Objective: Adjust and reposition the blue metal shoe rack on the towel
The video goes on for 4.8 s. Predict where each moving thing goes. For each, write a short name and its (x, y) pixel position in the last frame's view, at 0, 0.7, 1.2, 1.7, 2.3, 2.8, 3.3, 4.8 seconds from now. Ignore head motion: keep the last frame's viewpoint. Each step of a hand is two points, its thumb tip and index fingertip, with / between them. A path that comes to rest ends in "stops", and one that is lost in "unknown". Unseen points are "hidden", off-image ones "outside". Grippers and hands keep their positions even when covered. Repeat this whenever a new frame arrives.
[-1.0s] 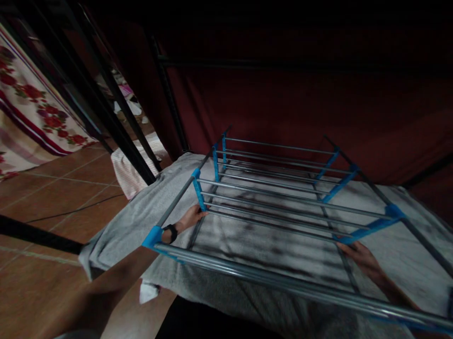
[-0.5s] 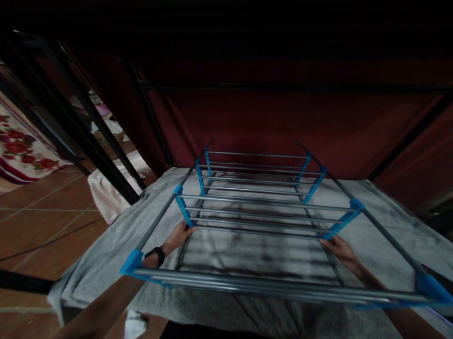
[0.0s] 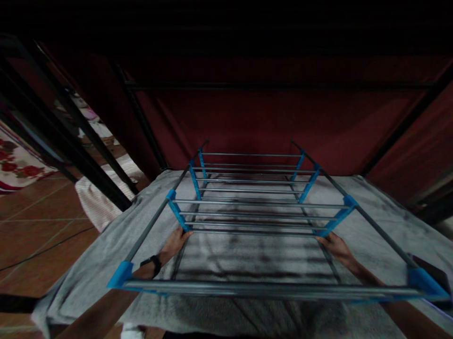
metal shoe rack with blue connectors: (253, 215) (244, 212) (242, 213) (244, 212) (254, 214) (251, 209) (247, 207) (254, 213)
left hand: (191, 231)/(186, 234) (164, 261)/(163, 253) unknown
right hand: (313, 237)/(316, 236) (355, 269)/(352, 264) (349, 302)/(347, 292) (347, 299)/(351, 297) (338, 294)/(347, 297) (378, 282)/(363, 265) (412, 256)/(385, 253) (350, 290)/(350, 286)

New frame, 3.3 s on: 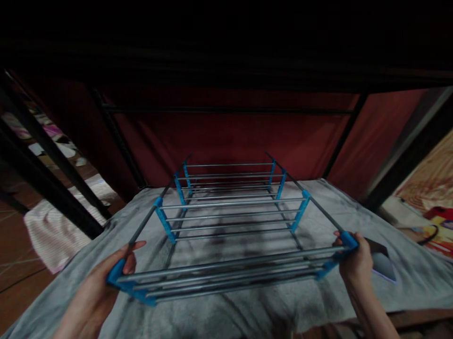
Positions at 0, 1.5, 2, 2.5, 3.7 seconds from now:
metal shoe rack with blue connectors: (232, 217) (239, 221) (241, 219) (239, 217) (239, 217)
right hand: (356, 235)/(341, 237) (327, 278)/(327, 275) (317, 278)/(322, 277) (325, 287)/(327, 281) (331, 294)/(322, 284)

